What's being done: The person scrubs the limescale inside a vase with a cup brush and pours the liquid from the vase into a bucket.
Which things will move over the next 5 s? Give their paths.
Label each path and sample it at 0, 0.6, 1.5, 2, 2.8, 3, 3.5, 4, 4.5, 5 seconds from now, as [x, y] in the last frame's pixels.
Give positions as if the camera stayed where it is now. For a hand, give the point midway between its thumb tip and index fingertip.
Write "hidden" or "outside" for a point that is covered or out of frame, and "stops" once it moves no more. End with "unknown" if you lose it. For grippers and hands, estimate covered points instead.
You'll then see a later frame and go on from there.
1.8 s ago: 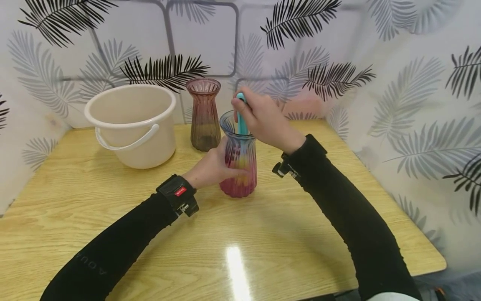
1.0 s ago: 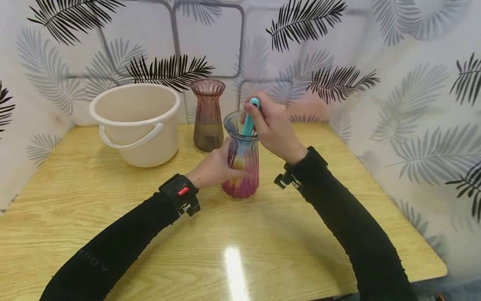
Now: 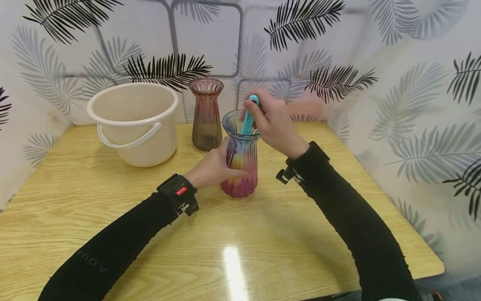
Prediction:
blue and pink glass vase: [240, 156] [240, 156] [232, 155] [240, 159] [236, 157] [237, 157] [233, 155] stops
teal cup brush with yellow sponge head: [245, 136] [249, 137] [252, 133] [251, 146] [273, 125] [252, 143] [274, 119] [245, 145] [273, 119] [247, 141]
right hand: [246, 110] [248, 107] [271, 104] [268, 122] [295, 94] [275, 113] [299, 85] [265, 114] [300, 87] [266, 113]

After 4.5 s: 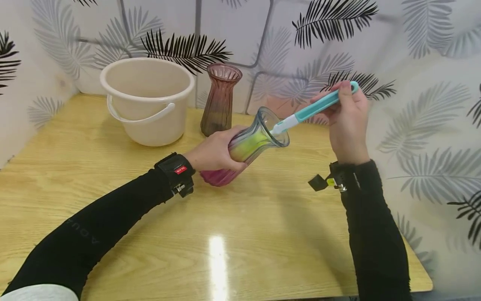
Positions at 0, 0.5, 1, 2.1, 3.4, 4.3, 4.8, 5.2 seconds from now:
teal cup brush with yellow sponge head: [294, 120] [264, 138] [294, 119] [292, 119] [267, 133] [276, 124] [260, 136] [282, 123]
right hand: [328, 92] [288, 112] [329, 92] [326, 89] [287, 108] [299, 110] [280, 120] [307, 109]

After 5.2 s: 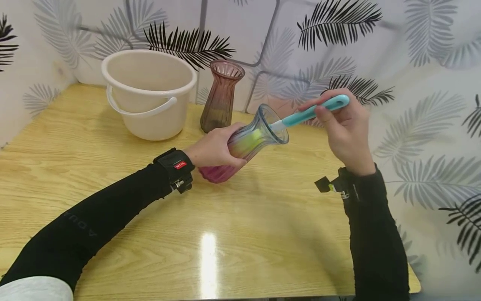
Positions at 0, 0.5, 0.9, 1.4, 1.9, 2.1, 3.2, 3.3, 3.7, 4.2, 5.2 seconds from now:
teal cup brush with yellow sponge head: [284, 123] [257, 137] [271, 128] [276, 124] [262, 130] [280, 126] [273, 128] [285, 123] [261, 134] [281, 125] [278, 121]
right hand: [310, 109] [278, 123] [299, 113] [306, 110] [287, 114] [310, 106] [305, 105] [318, 100] [289, 111] [310, 95] [304, 101]

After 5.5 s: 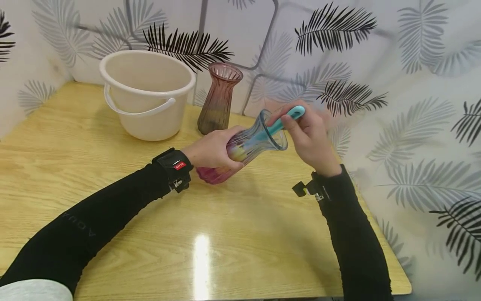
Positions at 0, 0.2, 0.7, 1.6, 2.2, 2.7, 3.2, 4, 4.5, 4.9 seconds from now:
teal cup brush with yellow sponge head: [258, 139] [253, 142] [286, 123] [272, 132] [261, 137] [278, 127] [278, 128] [286, 124] [259, 138] [299, 116]
right hand: [279, 119] [274, 122] [314, 96] [303, 103] [287, 112] [310, 98] [309, 100] [322, 99] [285, 113] [335, 87]

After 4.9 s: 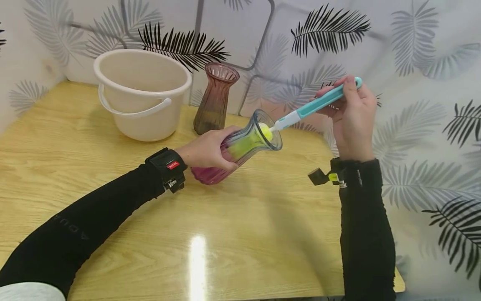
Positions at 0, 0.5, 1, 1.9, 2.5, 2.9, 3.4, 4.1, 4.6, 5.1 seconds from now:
teal cup brush with yellow sponge head: [295, 116] [264, 136] [275, 127] [262, 137] [251, 141] [262, 131] [276, 123] [275, 125] [251, 140] [286, 122]
right hand: [330, 89] [293, 109] [300, 101] [284, 123] [275, 127] [287, 117] [305, 110] [305, 108] [279, 118] [315, 99]

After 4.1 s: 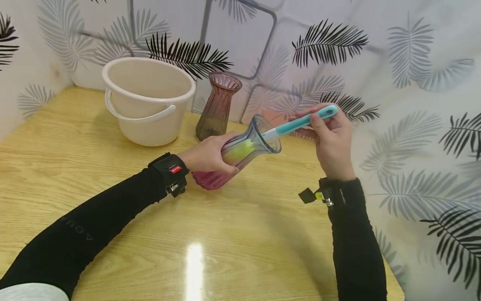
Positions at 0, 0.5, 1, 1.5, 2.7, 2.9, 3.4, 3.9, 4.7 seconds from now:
teal cup brush with yellow sponge head: [276, 132] [252, 146] [286, 129] [251, 148] [251, 152] [260, 145] [288, 128] [354, 105] [270, 191]
right hand: [305, 116] [280, 126] [315, 108] [274, 131] [272, 135] [283, 129] [319, 107] [392, 94] [270, 221]

